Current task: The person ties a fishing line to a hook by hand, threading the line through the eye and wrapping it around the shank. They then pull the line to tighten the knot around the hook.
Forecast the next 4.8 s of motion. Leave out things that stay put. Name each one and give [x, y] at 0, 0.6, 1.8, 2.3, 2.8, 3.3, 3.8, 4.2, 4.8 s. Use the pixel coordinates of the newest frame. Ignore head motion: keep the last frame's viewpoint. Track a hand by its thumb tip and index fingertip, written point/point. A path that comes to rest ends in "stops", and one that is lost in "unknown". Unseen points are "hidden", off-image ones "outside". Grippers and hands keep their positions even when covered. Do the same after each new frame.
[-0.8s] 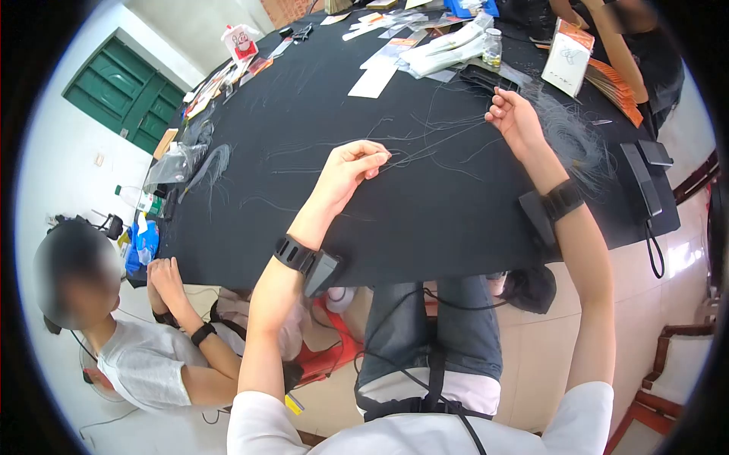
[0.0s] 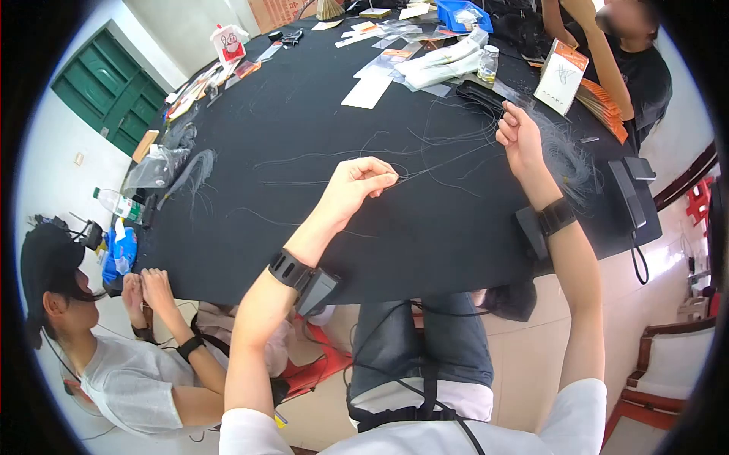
thin grey fishing line: [447, 162] [447, 167] [406, 178] [415, 207] [412, 213] stops
small metal fishing hook: hidden hidden [407, 179] [409, 194] [411, 209] stops
left hand: [393, 179]/[396, 178] [397, 191]/[397, 190] [399, 183]/[402, 183] [398, 211]/[404, 202] [405, 220]/[411, 210] stops
right hand: [509, 103]/[501, 103] [507, 105]/[500, 107] [416, 174]/[413, 182] [421, 199]/[423, 205] [422, 209]/[423, 209] stops

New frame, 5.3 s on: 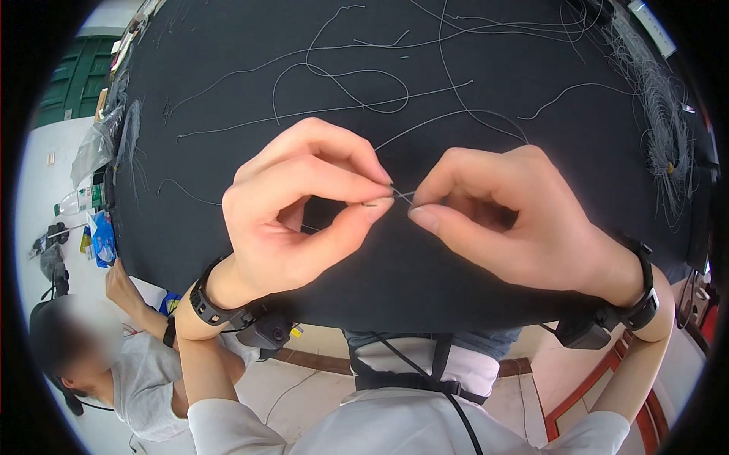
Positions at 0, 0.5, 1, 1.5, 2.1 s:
thin grey fishing line: [403, 198] [407, 215] [415, 216] [404, 201] [421, 215]
small metal fishing hook: [394, 193] [405, 199] [415, 235] [398, 187] [421, 227]
left hand: [370, 207]/[379, 193] [378, 206]/[390, 196] [389, 246]/[400, 231] [376, 204]/[384, 192] [392, 230]/[404, 224]
right hand: [431, 220]/[439, 215] [425, 245]/[430, 237] [438, 202]/[438, 197] [433, 228]/[436, 223] [441, 200]/[446, 200]

